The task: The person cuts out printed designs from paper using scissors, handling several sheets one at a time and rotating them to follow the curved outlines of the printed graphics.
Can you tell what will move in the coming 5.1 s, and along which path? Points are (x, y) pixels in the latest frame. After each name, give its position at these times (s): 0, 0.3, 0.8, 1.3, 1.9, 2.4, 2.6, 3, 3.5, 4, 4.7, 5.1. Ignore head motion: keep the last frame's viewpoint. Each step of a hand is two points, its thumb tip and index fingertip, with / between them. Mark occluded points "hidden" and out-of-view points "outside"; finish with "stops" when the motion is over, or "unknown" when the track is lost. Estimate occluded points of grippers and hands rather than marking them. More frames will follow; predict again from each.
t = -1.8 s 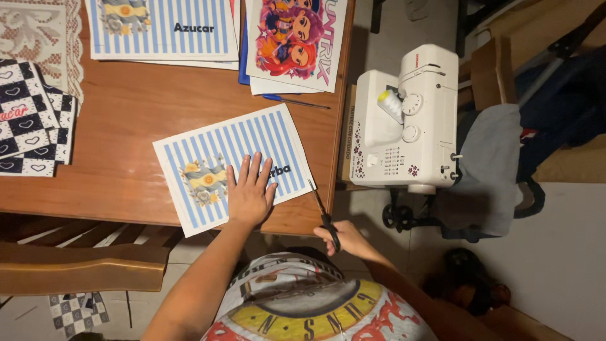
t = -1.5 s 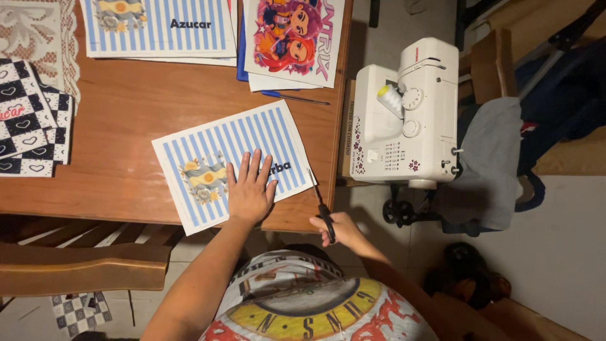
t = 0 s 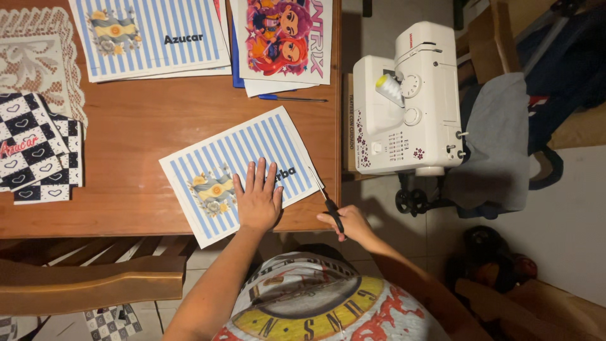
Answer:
black-handled scissors: (329, 202) (325, 198) (326, 200) (324, 201) (323, 200) (323, 198) (326, 202) (323, 199) (321, 197) (323, 197) (319, 192) (319, 189)
blue-striped Yerba sheet: (241, 175) (243, 179) (247, 183) (248, 188) (251, 191) (250, 192) (253, 194) stops
left hand: (282, 187)/(275, 164) (283, 191)/(277, 168) (284, 198)/(280, 174) (285, 202)/(281, 178) (287, 207)/(283, 183) (291, 195)/(282, 174) (293, 192)/(285, 167) stops
right hand: (318, 218)/(334, 229) (311, 214)/(328, 225) (311, 216)/(328, 227) (316, 220)/(326, 228) (310, 215)/(326, 228) (315, 217)/(325, 227) (314, 218)/(328, 229) (310, 214)/(326, 224) (309, 212)/(331, 225) (315, 213)/(328, 223) (305, 207)/(323, 219) (308, 204)/(325, 216)

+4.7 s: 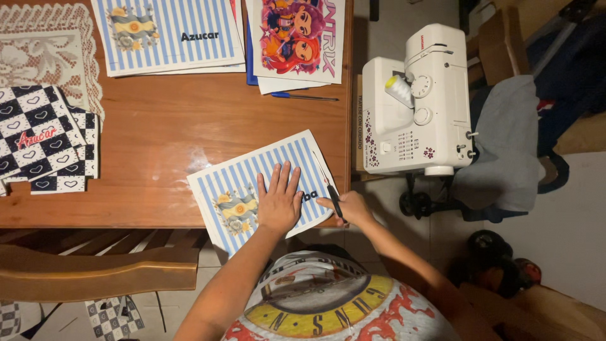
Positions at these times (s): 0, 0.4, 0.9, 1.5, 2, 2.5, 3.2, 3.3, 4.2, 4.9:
black-handled scissors: (330, 189) (330, 185) (327, 181) (327, 174) (341, 175) (353, 187) (343, 197) stops
left hand: (301, 192)/(299, 168) (301, 192)/(299, 168) (302, 192)/(299, 168) (302, 194)/(302, 170) (303, 199)/(307, 176) (298, 202)/(310, 182) (302, 190)/(282, 164) stops
right hand: (317, 203)/(334, 215) (319, 200)/(335, 213) (316, 194)/(333, 206) (315, 187)/(333, 198) (338, 193)/(357, 196) (353, 204)/(370, 208) (338, 216)/(356, 219) (340, 218)/(358, 222) (340, 220)/(357, 223) (342, 217)/(363, 222)

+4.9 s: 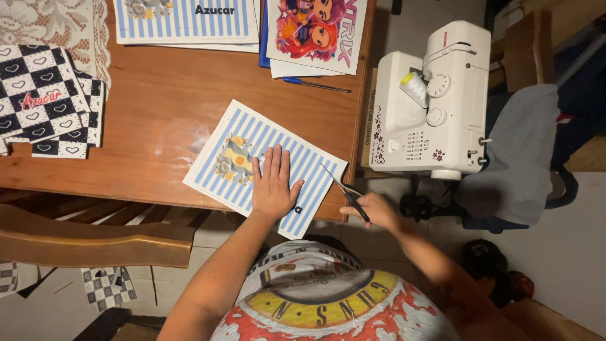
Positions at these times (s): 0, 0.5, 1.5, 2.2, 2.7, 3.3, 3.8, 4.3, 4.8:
black-handled scissors: (345, 192) (340, 188) (335, 181) (332, 177) (337, 185) (327, 179) (331, 177) (327, 171) (323, 164)
left hand: (304, 181)/(286, 152) (303, 181)/(287, 152) (304, 183)/(289, 153) (304, 185)/(291, 154) (306, 190)/(295, 156) (307, 194)/(296, 158) (307, 196)/(299, 160) (308, 199)/(310, 169) (309, 202)/(315, 175)
right hand: (341, 211)/(362, 219) (333, 206)/(353, 212) (333, 200)/(345, 207) (323, 192)/(343, 197) (329, 202)/(345, 211) (314, 194)/(337, 202) (324, 192)/(341, 197) (317, 187)/(337, 191) (311, 182)/(333, 182)

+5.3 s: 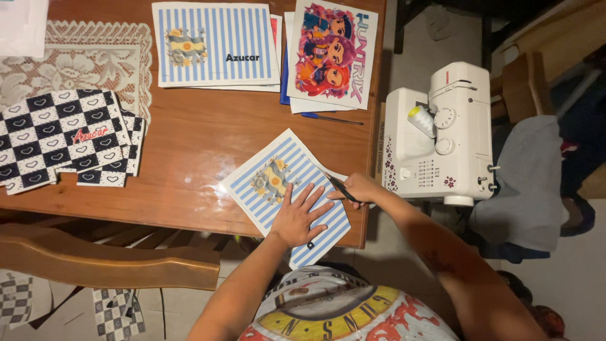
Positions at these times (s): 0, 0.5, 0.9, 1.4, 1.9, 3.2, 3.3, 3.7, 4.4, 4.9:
black-handled scissors: (337, 185) (333, 179) (330, 175) (323, 169) (316, 164) (322, 146) (329, 152) (332, 199) (350, 177) (335, 212)
blue-striped Yerba sheet: (289, 197) (289, 197) (288, 198) (288, 197) (288, 197) (277, 204) (278, 205) (282, 204) (282, 204) (291, 197)
curved blue-striped offcut: hidden hidden hidden hidden hidden (299, 145) (299, 145) (309, 201) hidden hidden
left hand: (329, 228)/(335, 203) (328, 229)/(335, 204) (327, 230)/(335, 205) (326, 231)/(334, 207) (326, 233)/(334, 208) (318, 216)/(320, 192) (318, 212)/(318, 188) (323, 209)/(329, 204) (206, 276)/(206, 256) (293, 216)/(281, 189)
right hand: (328, 201)/(349, 203) (327, 196)/(347, 195) (330, 192)/(345, 192) (319, 186)/(338, 186) (313, 181)/(333, 180) (323, 163)/(331, 158) (337, 164)/(341, 164) (313, 212)/(318, 200) (340, 188)/(347, 185) (331, 227)/(337, 220)

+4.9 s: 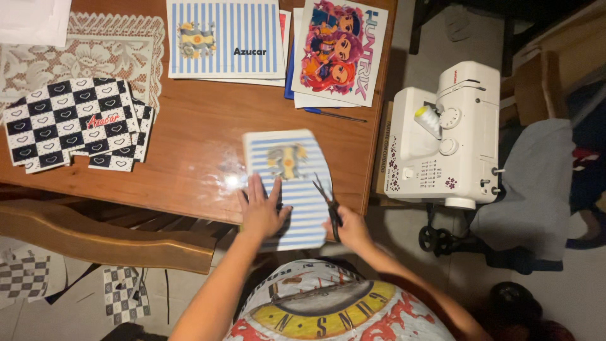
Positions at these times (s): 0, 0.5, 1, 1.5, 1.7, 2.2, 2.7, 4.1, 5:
black-handled scissors: (330, 207) (370, 197) (367, 232) (359, 223) (358, 224) (356, 211) (354, 210) (354, 206) (350, 198)
blue-striped Yerba sheet: (287, 189) (293, 180) (290, 177) (283, 177) stops
left hand: (288, 208)/(277, 181) (299, 216)/(316, 192) (317, 198)/(310, 170) (312, 195)/(300, 168) (312, 195)/(300, 169) (312, 195)/(299, 169) (312, 195)/(299, 168) (312, 199)/(301, 171) (311, 202)/(300, 174)
right hand: (326, 222)/(332, 215) (353, 206)/(360, 208) (362, 240)/(365, 254) (351, 234)/(358, 248) (351, 231)/(358, 246) (348, 221)/(356, 235) (345, 220)/(354, 234) (342, 222)/(353, 231) (341, 215)/(346, 222)

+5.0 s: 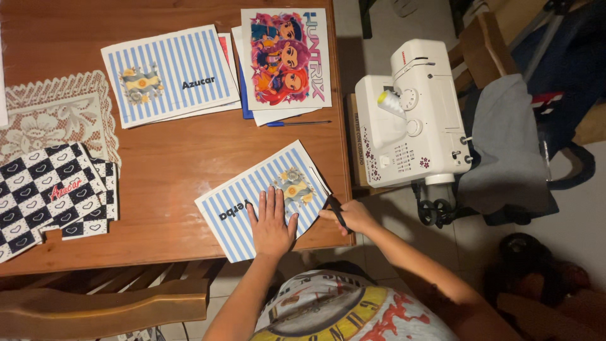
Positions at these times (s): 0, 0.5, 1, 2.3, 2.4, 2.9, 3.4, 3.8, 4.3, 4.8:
black-handled scissors: (333, 203) (329, 198) (326, 195) (321, 187) (319, 185) (317, 183) (313, 174) stops
right hand: (329, 222)/(335, 227) (330, 219)/(332, 224) (320, 213)/(332, 222) (319, 204)/(326, 214) (317, 203)/(324, 212) (314, 196)/(322, 206) (312, 192)/(320, 203) (315, 192)/(321, 201) (316, 193)/(319, 199) (318, 185)/(323, 195)

